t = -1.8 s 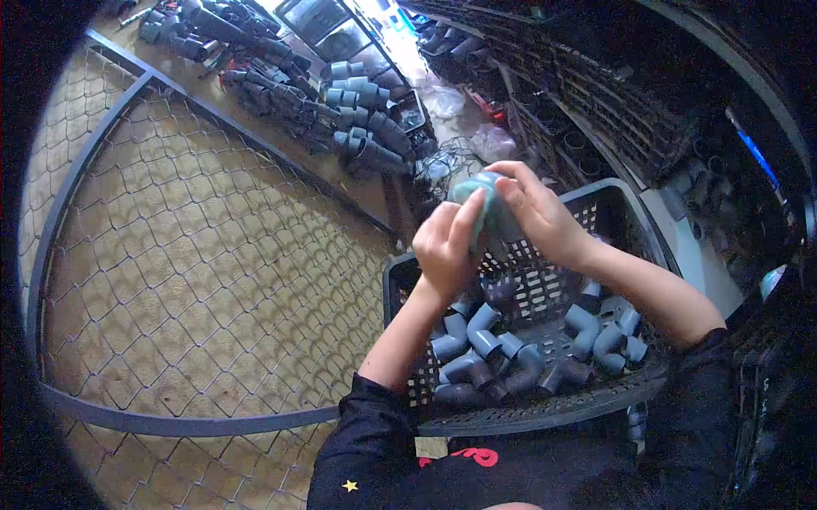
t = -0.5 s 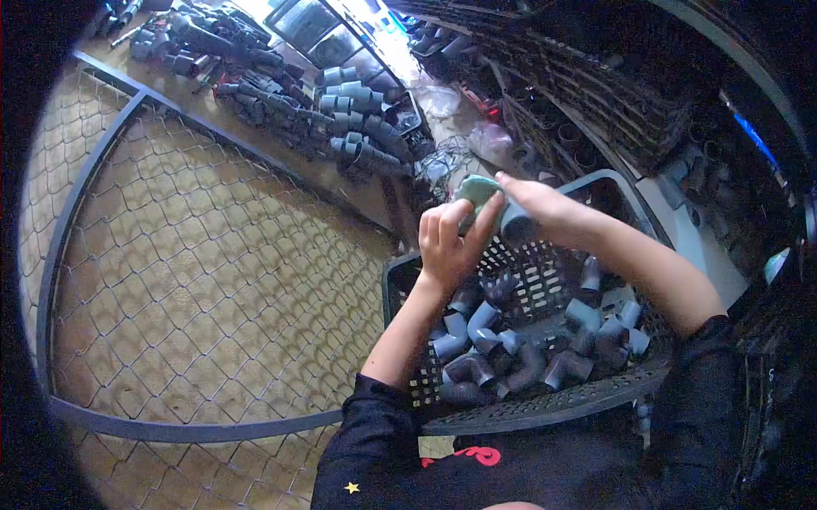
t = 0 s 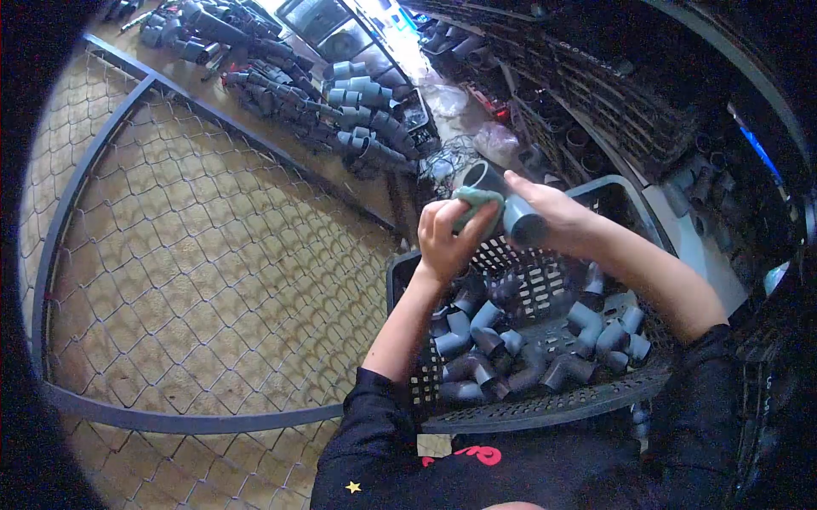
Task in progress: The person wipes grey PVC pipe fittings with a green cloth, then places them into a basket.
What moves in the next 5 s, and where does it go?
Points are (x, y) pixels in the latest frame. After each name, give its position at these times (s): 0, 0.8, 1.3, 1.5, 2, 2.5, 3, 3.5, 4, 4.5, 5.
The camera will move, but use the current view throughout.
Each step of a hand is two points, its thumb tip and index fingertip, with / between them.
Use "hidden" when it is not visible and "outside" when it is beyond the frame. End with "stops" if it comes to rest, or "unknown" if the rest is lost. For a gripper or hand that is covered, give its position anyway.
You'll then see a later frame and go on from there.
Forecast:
green cloth: (477, 204) (490, 193) (476, 199) (476, 196) (488, 196) (496, 218) (497, 206) (513, 221) (506, 223) (516, 238) (520, 242)
grey PVC elbow fitting: (506, 201) (515, 207) (509, 192) (511, 187) (518, 215) (518, 212) (524, 213) (519, 184) (517, 179) (513, 190) (513, 185)
left hand: (481, 217)/(498, 208) (495, 224)/(516, 203) (482, 221)/(496, 198) (482, 226)/(494, 199) (493, 221)/(507, 197) (503, 239)/(512, 215) (492, 222)/(491, 188) (505, 235)/(509, 200) (504, 226)/(508, 198) (514, 243)/(527, 216) (519, 246)/(527, 217)
right hand: (506, 174)/(488, 198) (513, 176)/(504, 184) (517, 159)/(490, 176) (523, 158)/(493, 176) (509, 170)/(489, 178) (505, 167)/(483, 202) (511, 165)/(487, 192) (523, 151)/(495, 174) (509, 160)/(500, 160) (500, 175)/(504, 174) (516, 152)/(496, 180)

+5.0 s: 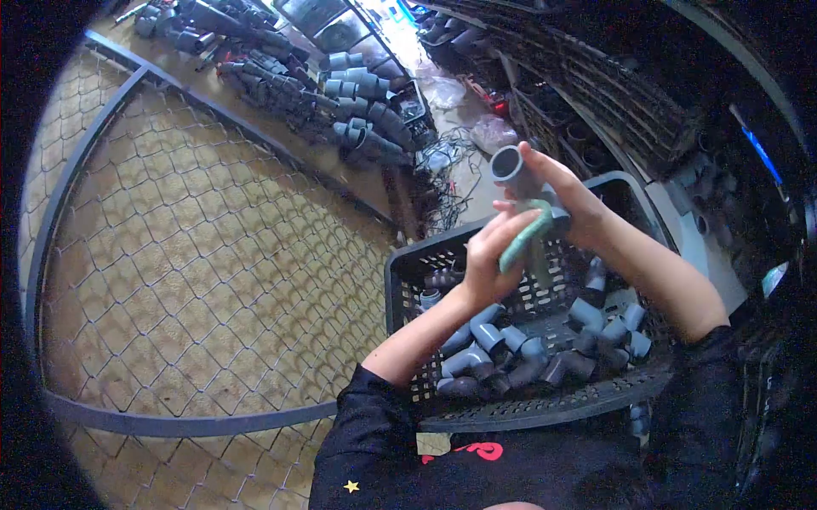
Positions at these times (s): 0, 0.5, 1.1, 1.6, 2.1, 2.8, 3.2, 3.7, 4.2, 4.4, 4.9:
green cloth: (527, 237) (522, 225) (530, 219) (530, 220) (518, 202) (498, 198) (463, 182) (486, 195) (485, 195) (518, 210) (492, 202)
grey PVC elbow fitting: (521, 178) (523, 176) (512, 180) (506, 183) (524, 180) (516, 180) (498, 171) (504, 174) (515, 189) (503, 170) (508, 184)
left hand: (525, 241)/(534, 212) (518, 234)/(532, 201) (511, 236)/(531, 200) (522, 239)/(539, 206) (508, 218)/(522, 186) (501, 216)/(503, 175) (466, 194)/(462, 157) (484, 207)/(490, 170) (488, 209)/(496, 176) (502, 222)/(518, 195) (494, 213)/(503, 179)
right hand: (525, 145)/(503, 174) (521, 143)/(517, 153) (518, 155)/(495, 174) (511, 170)/(497, 164) (540, 150)/(503, 161) (518, 173)/(504, 174) (500, 211)/(488, 186) (504, 207)/(482, 174) (528, 144)/(480, 166) (530, 139)/(490, 160) (510, 164)/(494, 173)

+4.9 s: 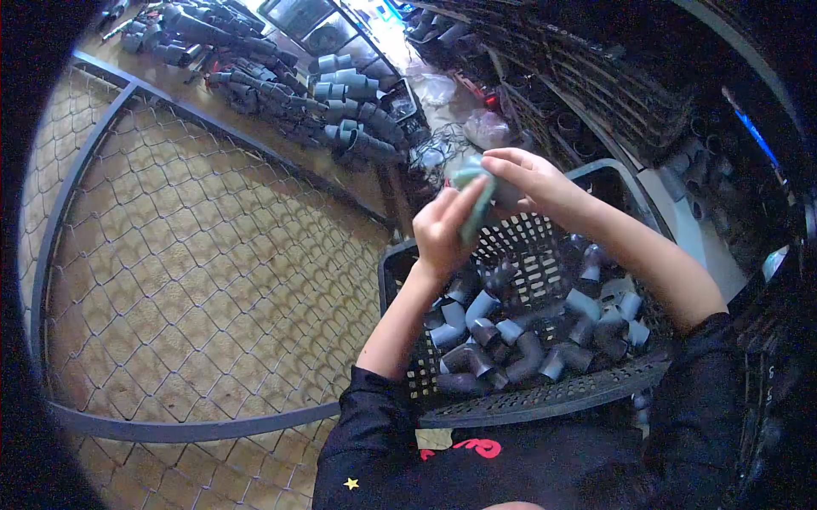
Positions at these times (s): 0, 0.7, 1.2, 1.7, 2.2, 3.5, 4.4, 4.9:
green cloth: (475, 198) (468, 194) (492, 206) (484, 206) (459, 203) (484, 214) (494, 205) (495, 214)
grey PVC elbow fitting: (492, 178) (491, 188) (472, 168) (478, 157) (495, 191) (515, 192) stops
left hand: (478, 208)/(484, 174) (470, 207)/(476, 173) (489, 218)/(502, 189) (483, 216)/(495, 187) (464, 205)/(463, 172) (485, 222)/(485, 190) (490, 218)/(495, 180) (493, 218)/(488, 174)
right hand: (491, 158)/(477, 168) (490, 163)/(468, 162) (486, 165)/(465, 152) (489, 169)/(495, 148) (494, 140)/(481, 155) (503, 135)/(489, 189) (513, 141)/(501, 182) (512, 145)/(507, 174)

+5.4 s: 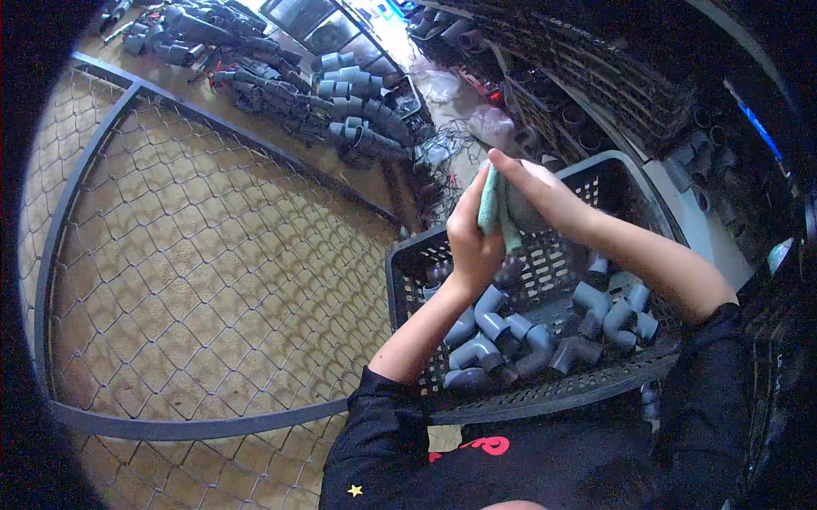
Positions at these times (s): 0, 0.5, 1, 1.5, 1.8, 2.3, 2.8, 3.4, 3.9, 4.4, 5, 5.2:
green cloth: (493, 201) (524, 212) (501, 194) (533, 221) (497, 200) (543, 230) (502, 207) (534, 224) (530, 223) (514, 211) (524, 219) (490, 200)
grey PVC elbow fitting: (514, 198) (508, 173) (520, 182) (528, 154) (514, 170) (518, 165) (509, 176) (521, 179) (525, 163) (527, 180) (535, 184) (527, 197)
left hand: (491, 206)/(488, 163) (516, 219)/(517, 180) (496, 204)/(497, 166) (529, 232)/(538, 196) (499, 200)/(496, 167) (537, 239)/(549, 204) (504, 207)/(506, 176) (524, 230)/(537, 196) (530, 225)/(540, 196) (509, 215)/(516, 184) (519, 222)/(528, 190) (492, 200)/(491, 167)
right hand: (503, 147)/(488, 181) (519, 143)/(497, 181) (518, 140)/(494, 172) (552, 115)/(505, 151) (511, 136)/(487, 168) (526, 120)/(502, 157) (515, 137)/(500, 181) (533, 116)/(508, 159) (529, 126)/(512, 164) (515, 128)/(493, 169) (517, 137)/(498, 180) (512, 143)/(493, 177)

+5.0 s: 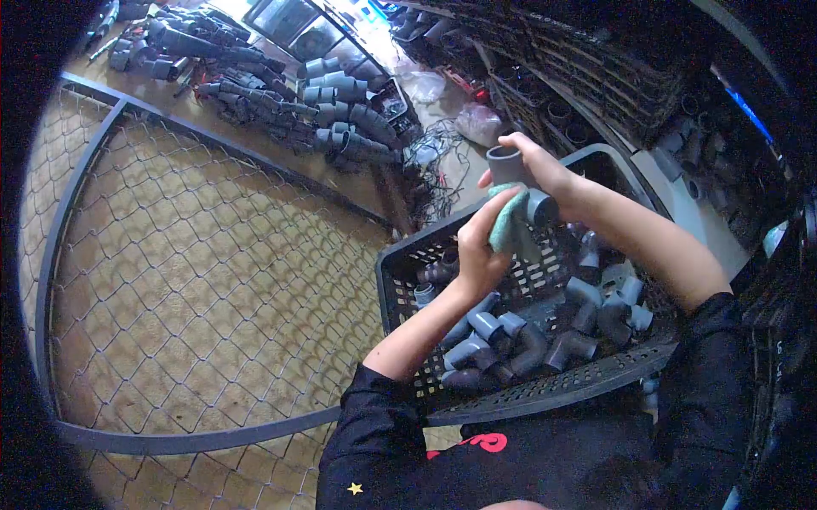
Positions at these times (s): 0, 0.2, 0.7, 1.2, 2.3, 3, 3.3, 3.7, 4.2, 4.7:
green cloth: (509, 218) (474, 201) (473, 195) (484, 195) (493, 208) (523, 246) (515, 201) (446, 189) (453, 207) (446, 205)
grey PVC elbow fitting: (520, 182) (512, 196) (505, 193) (585, 116) hidden hidden hidden hidden hidden hidden
grey PVC elbow fitting: (481, 314) (481, 314) (481, 314) (481, 314) (481, 314) (481, 314) (510, 297) (451, 209) (458, 215) (460, 219)
left hand: (505, 222)/(512, 189) (476, 200)/(473, 168) (479, 196)/(474, 167) (485, 193)/(464, 155) (477, 233)/(509, 200) (492, 252)/(502, 243) (502, 307)/(510, 281) (417, 174)/(456, 158) (428, 182)/(462, 173) (421, 188)/(456, 178)
right hand: (499, 136)/(482, 180) (494, 142)/(477, 177) (506, 138)/(487, 165) (592, 37)/(543, 96) (723, 75)/(732, 74) (533, 235)/(526, 214) (526, 204)/(531, 183) (471, 201)/(457, 181) (493, 217)/(452, 204) (490, 206)/(447, 190)

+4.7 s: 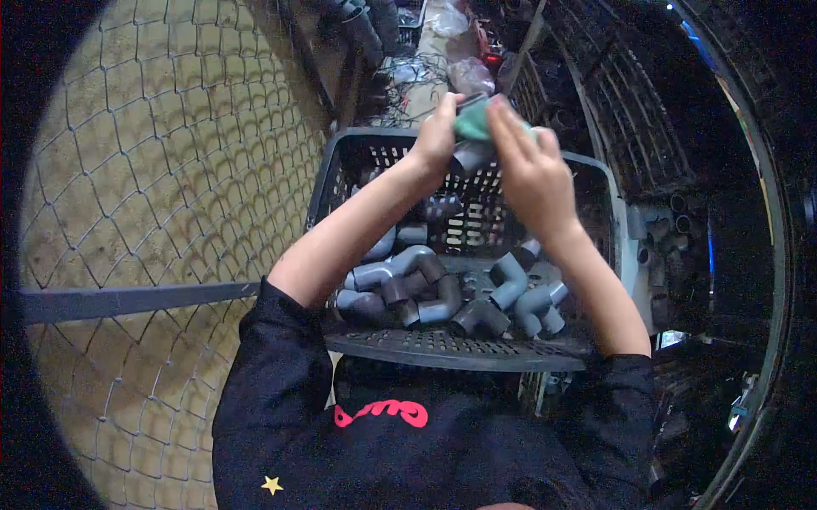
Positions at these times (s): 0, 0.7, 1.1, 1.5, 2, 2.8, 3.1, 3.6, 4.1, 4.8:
green cloth: (477, 121) (491, 140) (482, 141) (487, 139) (490, 147) (534, 142) (539, 155) stops
grey PVC elbow fitting: (470, 143) (473, 151) (470, 154) (475, 152) (491, 146) (505, 121) (510, 125) (506, 119) (504, 118) (502, 131)
left hand: (456, 91)/(489, 106) (460, 106)/(485, 125) (458, 107)/(480, 124) (468, 110)/(489, 133) (476, 120)/(491, 137) (496, 140)/(475, 110) (497, 154)/(486, 110) (496, 143)/(480, 94) (497, 143)/(482, 90) (483, 164)/(506, 127)
right hand: (514, 151)/(493, 110) (515, 167)/(498, 118) (509, 172)/(489, 118) (512, 173)/(496, 120) (494, 167)/(500, 143) (530, 137)/(537, 126) (547, 128)/(532, 131) (548, 128)/(537, 130) (544, 129)/(534, 133) (535, 134)/(528, 144)

